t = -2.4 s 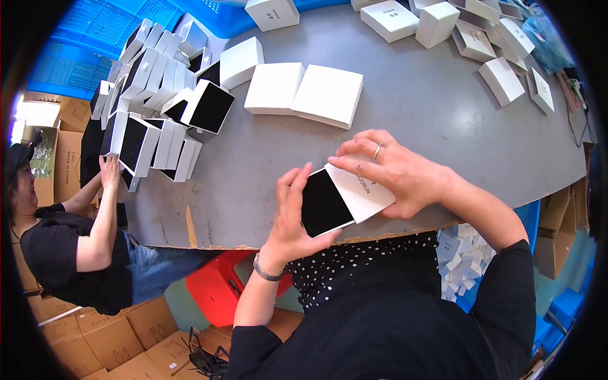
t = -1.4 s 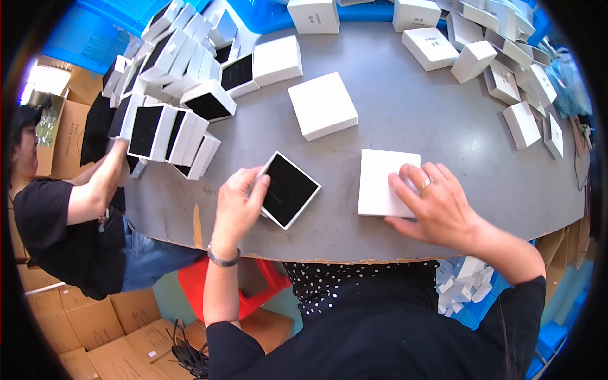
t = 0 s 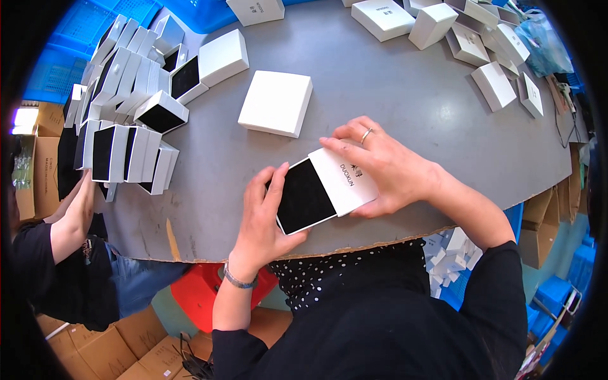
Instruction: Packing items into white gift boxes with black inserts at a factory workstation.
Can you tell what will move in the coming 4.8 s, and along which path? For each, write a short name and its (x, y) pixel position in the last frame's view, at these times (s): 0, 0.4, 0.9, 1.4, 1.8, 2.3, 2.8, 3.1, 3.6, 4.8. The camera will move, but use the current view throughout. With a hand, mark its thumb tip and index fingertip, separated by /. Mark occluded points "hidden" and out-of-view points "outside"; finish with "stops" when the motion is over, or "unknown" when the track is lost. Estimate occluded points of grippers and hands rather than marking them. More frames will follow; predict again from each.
white printed box sleeve: (346, 176) (323, 188) hidden hidden hidden hidden hidden hidden hidden hidden
white drawer tray with black insert: (108, 153) (108, 153) (108, 153) (232, 190) (230, 191) (260, 197) (265, 200) (267, 196) (276, 205) hidden
white printed box sleeve: (275, 103) (275, 103) (275, 103) (296, 142) (284, 168) (295, 179) (300, 183) (301, 178) (299, 193) hidden
left hand: (301, 224)/(281, 163) (321, 204)/(278, 139) (143, 165)/(100, 166) (251, 219)/(221, 191) (251, 212)/(223, 187) (275, 226)/(258, 200) (274, 228)/(269, 175) (276, 226)/(271, 175) (303, 225)/(266, 161) (158, 183)/(123, 171)
right hand: (357, 204)/(326, 139) (333, 214)/(305, 152) (389, 160)/(372, 83) (331, 103)/(334, 88) (322, 192)/(284, 149) (328, 202)/(288, 169) (332, 200)/(291, 173) (332, 196)/(291, 171) (344, 209)/(300, 188) (418, 34)/(427, 8)

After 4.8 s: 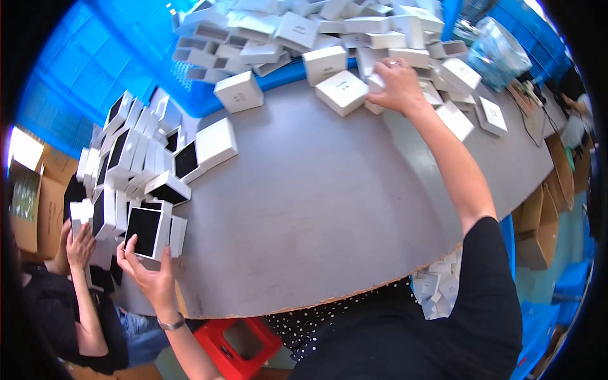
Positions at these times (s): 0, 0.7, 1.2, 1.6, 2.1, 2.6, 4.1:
white drawer tray with black insert: (146, 233) (280, 238) (284, 248) hidden hidden hidden hidden
white printed box sleeve: (379, 93) (314, 220) (307, 231) (294, 248) (424, 223) stops
white drawer tray with black insert: hidden (150, 223) (150, 223) (150, 223) (158, 220) (154, 220) (285, 256)
white printed box sleeve: (342, 92) (342, 92) (342, 92) (342, 92) (333, 88) (347, 245) (322, 249)
left hand: (165, 251)/(134, 237) (295, 263)/(272, 229) (303, 270)/(270, 220) (319, 249)/(281, 201) (186, 228)/(172, 212) (166, 227)/(150, 216) (295, 275)/(278, 227)
right hand: (373, 97)/(378, 69) (345, 239)/(314, 209) (339, 251)/(306, 223) (340, 256)/(313, 225) (330, 112)/(336, 76) (379, 264)/(349, 242) (348, 264)/(319, 248)

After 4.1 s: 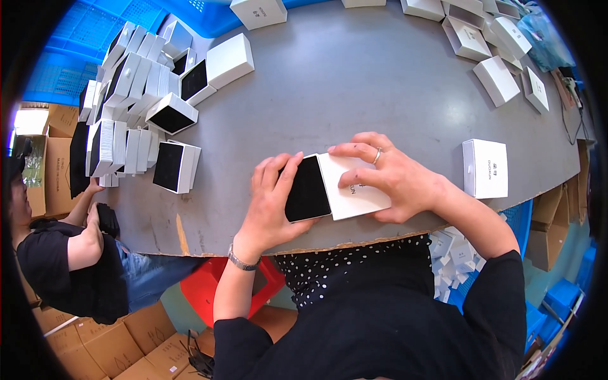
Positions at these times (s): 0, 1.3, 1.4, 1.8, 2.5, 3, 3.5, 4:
white printed box sleeve: (354, 184) (329, 196) (356, 178) (520, 180) stops
white drawer tray with black insert: (172, 166) (172, 166) (172, 166) (185, 163) (313, 175) (312, 169) (338, 167) (346, 176)
white printed box sleeve: (497, 81) (497, 81) (497, 81) (497, 81) (471, 137) (415, 159) (388, 165) (395, 179)
left hand: (314, 212)/(300, 154) (264, 182)/(279, 130) (261, 183)/(243, 145) (202, 186)/(186, 165) (312, 204)/(303, 172) (320, 200)/(298, 156) (346, 204)/(326, 151) (346, 207)/(344, 140)
right hand: (374, 207)/(346, 184) (359, 212)/(325, 183) (387, 200)/(355, 170) (484, 144)/(496, 110) (497, 155)/(479, 101) (418, 190)/(413, 123) (395, 193)/(381, 126) (402, 205)/(382, 141)

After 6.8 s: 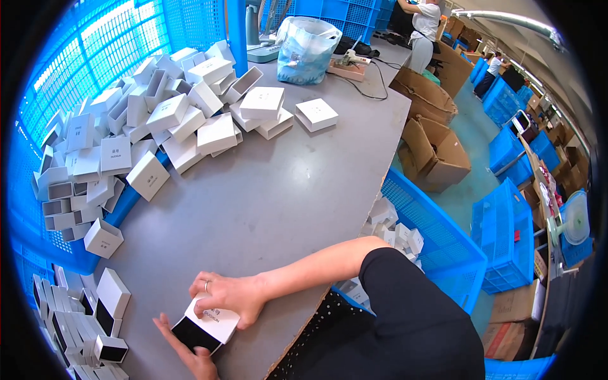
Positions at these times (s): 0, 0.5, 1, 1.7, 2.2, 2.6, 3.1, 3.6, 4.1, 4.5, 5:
white printed box sleeve: (215, 316) (283, 282) hidden hidden hidden hidden hidden hidden hidden hidden hidden
white drawer tray with black insert: (111, 350) (111, 350) (121, 347) (171, 370) (180, 356) (199, 362) (214, 345) (221, 344) hidden hidden hidden
white printed box sleeve: (218, 134) (218, 134) (217, 204) (233, 307) (230, 288) (269, 286) (269, 323) (232, 325) (216, 344) (282, 283) (315, 267)
white printed box sleeve: (113, 292) (113, 292) (113, 292) (113, 292) (113, 292) (113, 292) (113, 292) (113, 292) (113, 292) (113, 292) (163, 318)
white printed box sleeve: hidden hidden hidden (216, 167) (216, 167) (216, 167) (216, 167) (216, 167) (216, 167) (216, 167) (206, 185)
left hand: (192, 348)/(175, 313) (141, 359)/(105, 356) (128, 343)/(107, 341) (168, 372)/(138, 357) (197, 364)/(161, 343) (220, 362)/(181, 345) (233, 350)/(195, 332) (249, 346)/(212, 326) (263, 338)/(193, 314) (152, 302)/(109, 282) (166, 316)/(148, 297)
right hand: (236, 330)/(199, 320) (267, 236)/(248, 216) (221, 197)/(212, 161) (259, 324)/(214, 314) (244, 311)/(219, 277) (306, 306)/(249, 300) (300, 334)/(237, 319) (266, 318)/(217, 295) (258, 331)/(210, 306) (329, 284)/(286, 246) (226, 193)/(204, 174)

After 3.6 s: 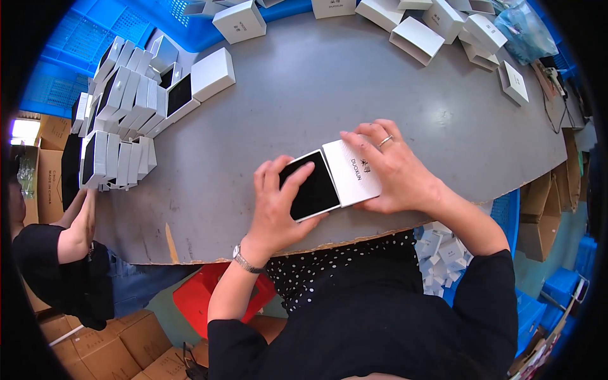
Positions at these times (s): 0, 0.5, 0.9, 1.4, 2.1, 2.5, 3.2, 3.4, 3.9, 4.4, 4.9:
white printed box sleeve: (354, 171) (331, 178) (431, 174) (480, 185) stops
white drawer tray with black insert: (181, 97) (181, 97) (181, 97) (181, 97) (204, 98) (223, 161) (279, 186) (286, 179) (308, 175) (312, 179) (313, 179)
white printed box sleeve: (213, 74) (213, 74) (213, 74) (261, 122) (258, 183) (320, 184) (329, 151) (342, 146) (351, 172) (345, 170) (341, 160)
white printed box sleeve: (416, 40) (416, 40) (416, 40) (392, 47) (390, 91) stops
left hand: (318, 209)/(307, 163) (347, 211)/(307, 135) (250, 107)/(217, 64) (263, 124)/(253, 99) (221, 117)/(211, 99) (247, 172)/(229, 155) (275, 214)/(260, 162) (297, 211)/(287, 152) (311, 206)/(290, 145) (322, 203)/(297, 143) (334, 204)/(284, 136)
right hand: (361, 196)/(344, 136) (343, 202)/(327, 142) (438, 215)/(435, 151) (404, 68)/(395, 38) (290, 206)/(243, 167) (347, 204)/(299, 163) (345, 176)/(312, 125) (358, 173)/(328, 122) (365, 197)/(335, 145) (357, 194)/(331, 144) (350, 188)/(327, 136)

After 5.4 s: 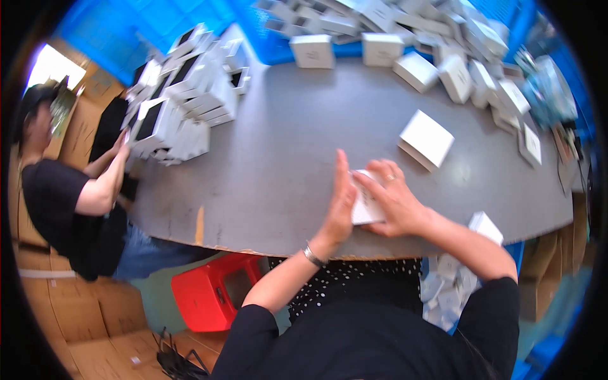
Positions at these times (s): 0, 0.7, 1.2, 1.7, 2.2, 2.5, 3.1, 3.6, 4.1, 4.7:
white printed box sleeve: (366, 198) (477, 219) (477, 219) (477, 219) (477, 219) (477, 219) (477, 219) hidden hidden hidden
white drawer tray with black insert: (154, 123) (166, 119) (303, 182) (303, 182) (334, 183) (334, 190) hidden hidden hidden hidden
white printed box sleeve: (426, 140) (432, 143) (379, 162) (388, 172) (372, 187) (366, 187) (369, 189) hidden hidden hidden
white drawer tray with black insert: hidden hidden (167, 120) (167, 120) (167, 120) (167, 120) (167, 120) (167, 120) (156, 121) (280, 149)
white printed box sleeve: (529, 145) (529, 145) (529, 145) (529, 145) (529, 145) (529, 145) (529, 145) (523, 147) (464, 122) (449, 120)
left hand: (352, 184)/(337, 152) (176, 137)/(150, 129) (320, 219)/(319, 183) (308, 207)/(301, 163) (341, 207)/(333, 164) (337, 216)/(336, 171) (353, 179)/(342, 140) (221, 141)/(192, 125) (189, 137)/(160, 132) (298, 183)/(277, 162)
right hand: (365, 223)/(353, 174) (436, 165)/(434, 123) (399, 146)/(398, 137) (383, 225)/(355, 189) (369, 216)/(365, 156) (367, 212)/(360, 155) (371, 209)/(370, 163) (541, 114)/(543, 112) (467, 99)/(465, 95) (380, 105)/(383, 71)

